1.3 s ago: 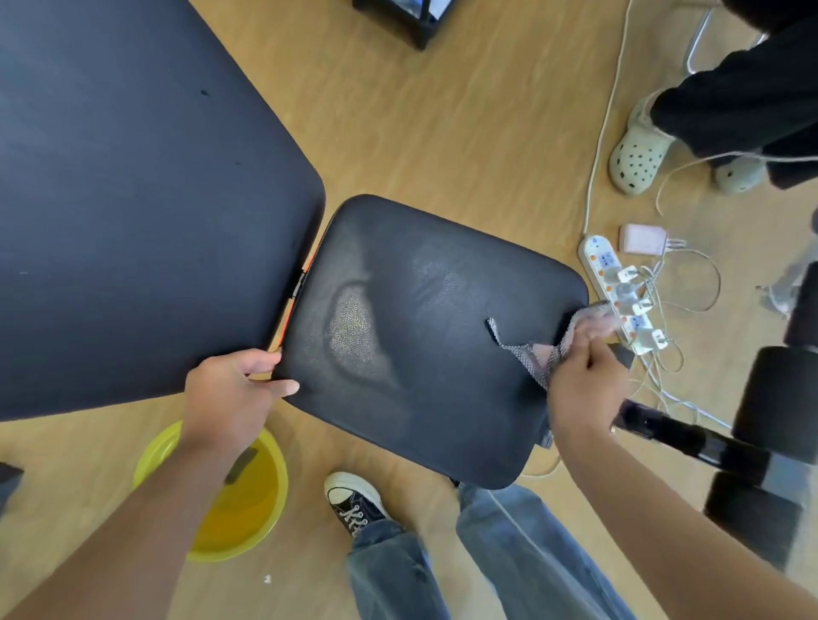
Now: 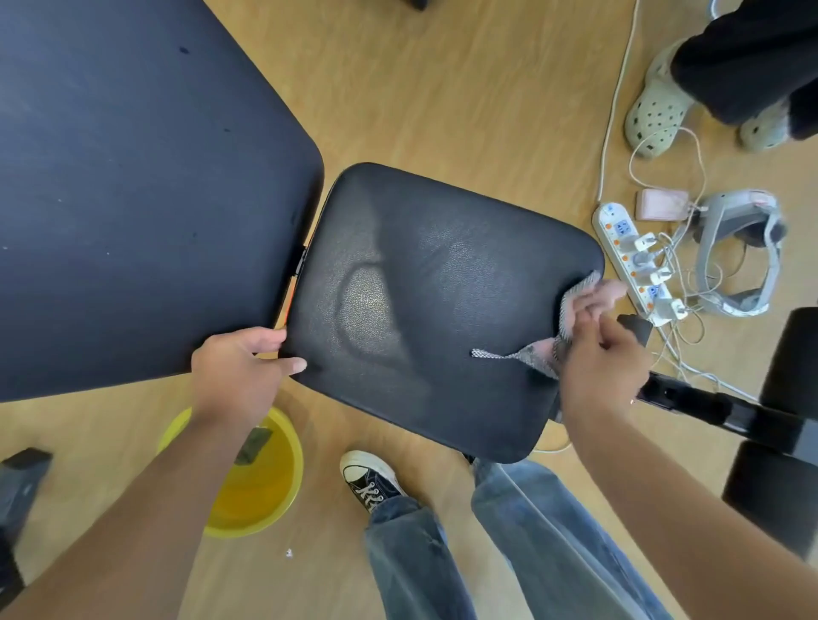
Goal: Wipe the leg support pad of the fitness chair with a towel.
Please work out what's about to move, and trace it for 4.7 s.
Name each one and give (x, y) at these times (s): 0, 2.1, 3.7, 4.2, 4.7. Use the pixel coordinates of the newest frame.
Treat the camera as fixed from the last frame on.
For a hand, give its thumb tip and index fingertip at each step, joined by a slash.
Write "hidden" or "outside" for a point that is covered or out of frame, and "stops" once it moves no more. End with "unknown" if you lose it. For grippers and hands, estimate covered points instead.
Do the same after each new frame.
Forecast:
pink and gray towel: (569, 326) (355, 406) (370, 399) (341, 276) (427, 252)
right hand: (589, 313)/(577, 342) (372, 397)/(345, 408) (392, 393)/(375, 404) (376, 270)/(343, 281) (449, 266)/(433, 226)

